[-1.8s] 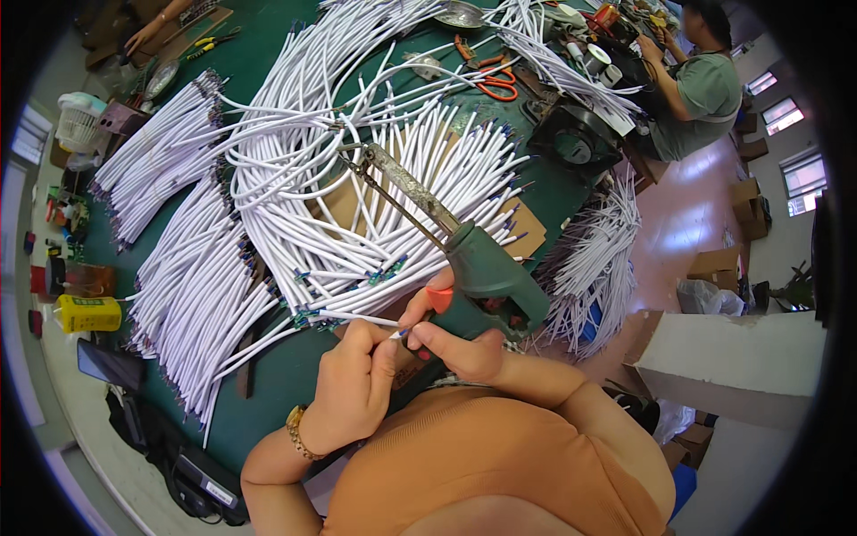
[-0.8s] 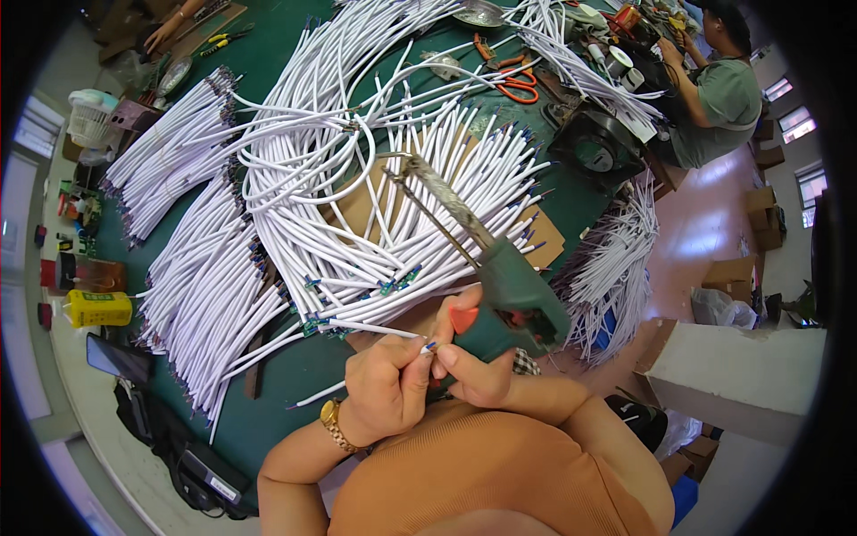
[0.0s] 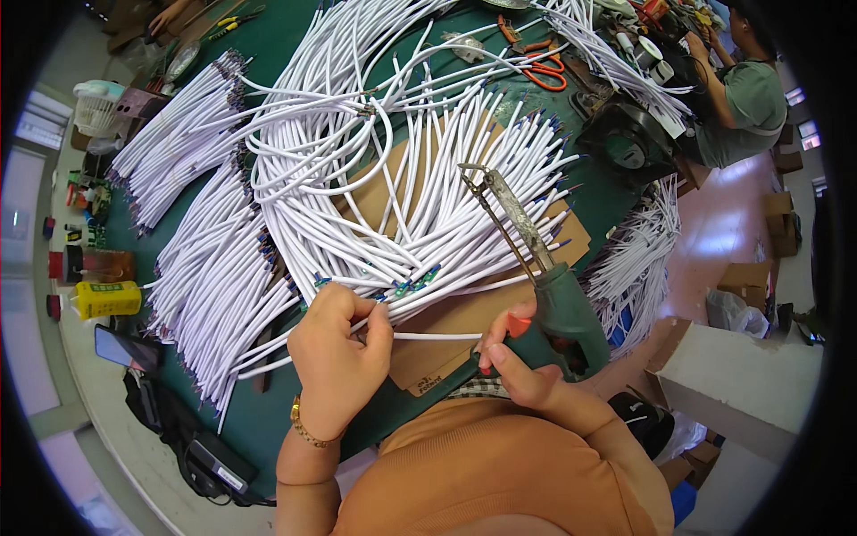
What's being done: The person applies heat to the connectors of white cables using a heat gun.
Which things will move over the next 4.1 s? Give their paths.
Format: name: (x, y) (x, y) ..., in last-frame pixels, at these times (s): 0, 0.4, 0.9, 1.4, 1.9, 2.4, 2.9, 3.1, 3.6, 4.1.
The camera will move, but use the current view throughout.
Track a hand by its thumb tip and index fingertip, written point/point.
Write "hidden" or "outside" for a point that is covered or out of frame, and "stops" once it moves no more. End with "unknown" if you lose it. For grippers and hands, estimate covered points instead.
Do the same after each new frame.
green soldering gun with orange trigger: (562, 303) (554, 301) (553, 327) (565, 367) (549, 368) (548, 373) (574, 368) (557, 371) (560, 369) (593, 354)
white cable: (313, 348) (309, 349) (323, 353) (330, 354) (329, 353) (326, 353) stops
left hand: (376, 307)/(364, 318) (384, 303)/(378, 310) (394, 298)/(385, 311) (395, 302)/(386, 314) (392, 311)/(383, 318) (395, 311)/(386, 318) (392, 306)/(386, 313) (396, 311)/(386, 315) (393, 306)/(385, 314) (388, 306)/(380, 299)
right hand: (495, 343)/(496, 354) (486, 352)/(499, 313) (491, 367)/(499, 332) (519, 391)/(519, 385) (512, 393)/(507, 380) (515, 394)/(514, 384) (527, 391)/(525, 391) (520, 394)/(518, 389) (520, 395)/(519, 392) (532, 384)/(531, 358)

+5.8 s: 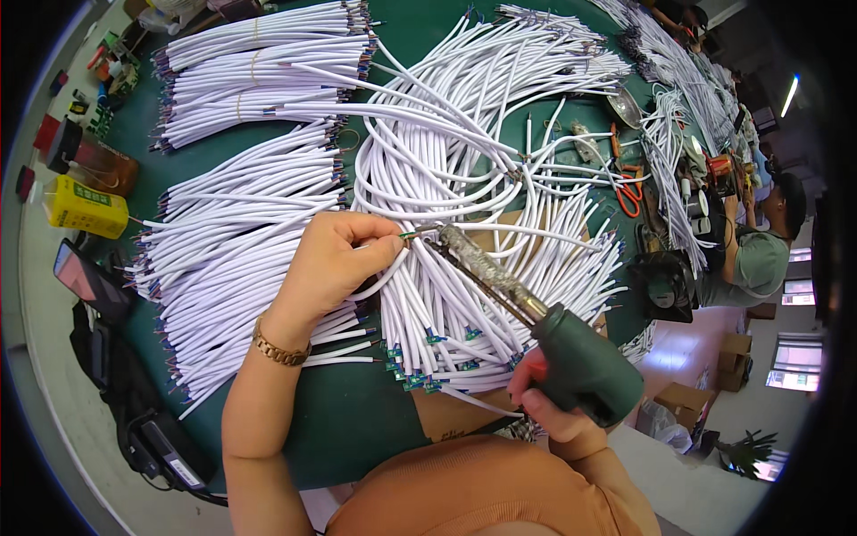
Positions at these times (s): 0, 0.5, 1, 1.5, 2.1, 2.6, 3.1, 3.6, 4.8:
green soldering gun with orange trigger: (573, 347) (550, 340) (546, 345) (584, 347) (588, 257) (727, 199) (619, 125) (679, 165) (585, 357)
white cable: (367, 292) (364, 296) (366, 295) (366, 295) (365, 299) (409, 124) (416, 123) (416, 126) hidden
left hand: (397, 244)/(403, 245) (401, 245)/(406, 244) (397, 242)/(405, 247) (400, 243)/(405, 247) (418, 291)/(427, 278) (391, 128)/(413, 126) (342, 134)/(371, 113) (323, 213)/(320, 207) (503, 406)/(490, 409)
right hand: (519, 402)/(529, 345) (510, 390)/(513, 375) (509, 396)/(504, 376) (515, 390)/(530, 363) (557, 331)/(545, 282) (684, 231)/(689, 190) (593, 146)/(593, 137) (656, 180)/(648, 170) (523, 405)/(539, 368)

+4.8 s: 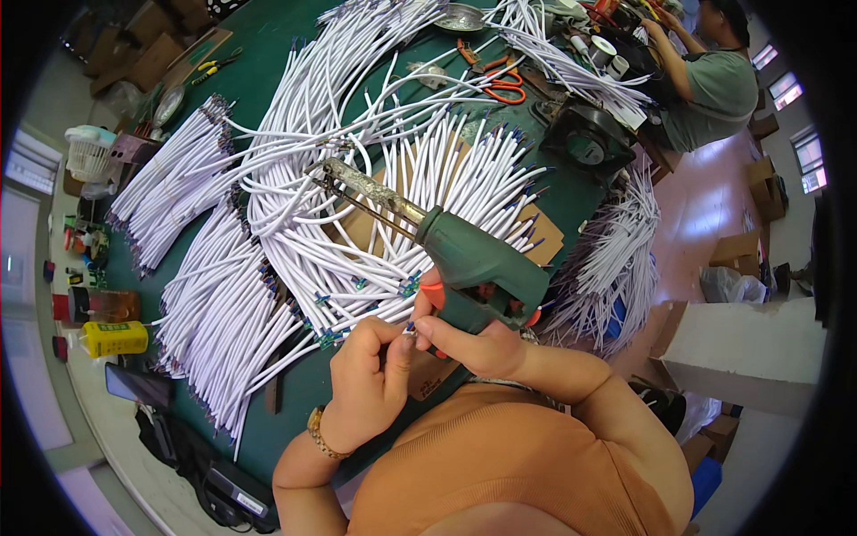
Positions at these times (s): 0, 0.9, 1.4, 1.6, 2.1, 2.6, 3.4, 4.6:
green soldering gun with orange trigger: (467, 255) (540, 271) (559, 328) (557, 350) (552, 358) (558, 359) (598, 307) (387, 221)
white cable: (359, 377) (344, 354) (351, 346) (353, 343) (354, 342) (352, 343) (261, 339) (262, 343)
left hand: (408, 336)/(399, 342) (408, 307)/(398, 309) (403, 307)/(389, 311) (403, 305)/(389, 313) (400, 307)/(389, 314) (402, 305)/(390, 310) (260, 277)/(264, 284) (271, 292)/(274, 295)
right hand: (424, 328)/(414, 287) (489, 322)/(496, 286) (515, 356)/(515, 348) (522, 372)/(509, 358) (519, 376)/(516, 371) (526, 375)/(524, 367) (536, 347)/(547, 310) (379, 312)/(386, 259)

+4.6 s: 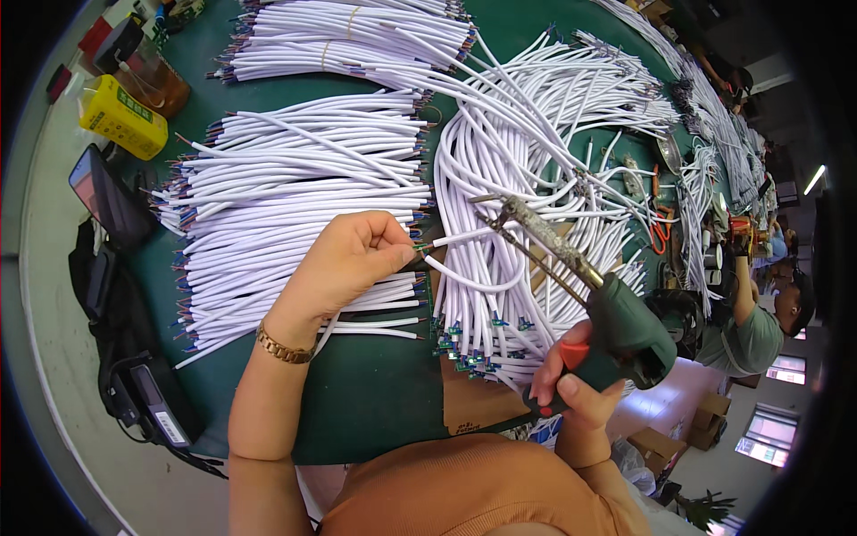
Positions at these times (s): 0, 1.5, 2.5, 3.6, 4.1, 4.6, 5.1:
green soldering gun with orange trigger: (621, 316) (556, 365) (571, 384) (551, 370) (581, 370) (647, 302) (720, 322)
white cable: (351, 292) (355, 295) (359, 295) (362, 294) (364, 295) (362, 283) (382, 355)
left hand: (416, 251)/(410, 252) (418, 252)/(412, 255) (420, 252)/(417, 258) (420, 252)/(418, 257) (422, 255)/(419, 261) (435, 255)/(435, 252) (466, 373)/(483, 330)
right hand: (566, 380)/(573, 328) (513, 399)/(515, 395) (515, 416)/(516, 394) (510, 395)/(512, 389) (520, 398)/(535, 363) (603, 357)/(597, 311) (670, 350)/(689, 304)

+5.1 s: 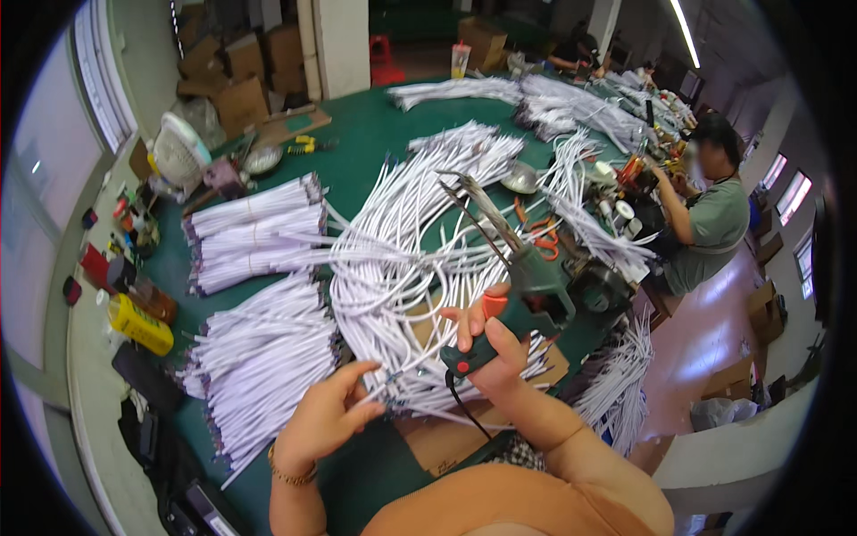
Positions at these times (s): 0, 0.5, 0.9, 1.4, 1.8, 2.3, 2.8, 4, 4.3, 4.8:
green soldering gun with orange trigger: (533, 276) (508, 178) (523, 204) (546, 271) (536, 291) (459, 358) (486, 365) (493, 358) (520, 358) (538, 367)
white cable: (335, 419) (360, 241) (358, 255) hidden hidden hidden hidden hidden hidden hidden
white cable: hidden hidden hidden hidden (290, 359) (378, 439) (380, 444) (336, 413) (334, 405) (391, 403)
left hand: (379, 408)/(379, 381) (371, 222)/(372, 217) (307, 336)/(305, 328) (311, 357)/(307, 349) (311, 349)/(315, 344) (418, 427)/(423, 421) (431, 431)/(434, 428) (378, 383)/(369, 388) (375, 380)/(368, 384) (447, 391)/(442, 387)
right hand: (493, 324)/(492, 288) (488, 209)/(487, 199) (503, 222)/(503, 216) (534, 303)/(525, 292) (517, 335)/(514, 313) (433, 407)/(428, 378) (449, 414)/(447, 382) (457, 408)/(459, 380) (476, 406)/(480, 383) (501, 405)/(505, 384)

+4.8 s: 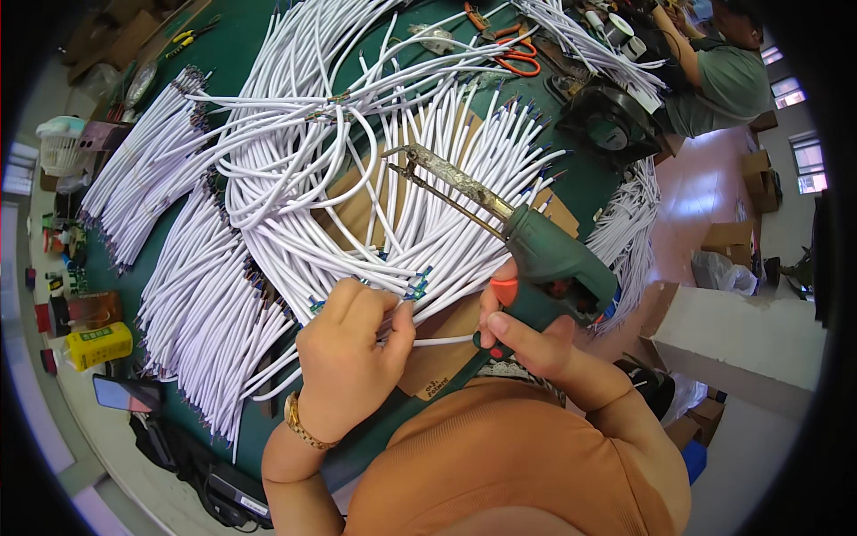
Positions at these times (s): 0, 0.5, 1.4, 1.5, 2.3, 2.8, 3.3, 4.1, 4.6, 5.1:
green soldering gun with orange trigger: (544, 252) (535, 263) (554, 305) (553, 305) (568, 350) (561, 352) (583, 347) (533, 201) (214, 169) (217, 175)
white cable: (327, 356) (324, 365) (331, 357) (331, 357) (336, 354) (339, 352) (339, 353) (245, 337) (254, 351) (262, 347)
left hand: (406, 310)/(395, 311) (395, 329)/(381, 337) (404, 312)/(389, 323) (404, 312)/(388, 323) (402, 309)/(389, 318) (403, 309)/(388, 319) (402, 309)/(387, 320) (241, 262)/(250, 266) (257, 282)/(264, 290) (258, 283)/(259, 294)
right hand: (493, 320)/(495, 281) (486, 325)/(482, 299) (501, 354)/(502, 313) (502, 355)/(503, 314) (532, 381)/(531, 374) (529, 381)/(527, 374) (537, 368)/(539, 364) (473, 304)/(459, 250) (233, 247)/(225, 224) (237, 238)/(230, 219)

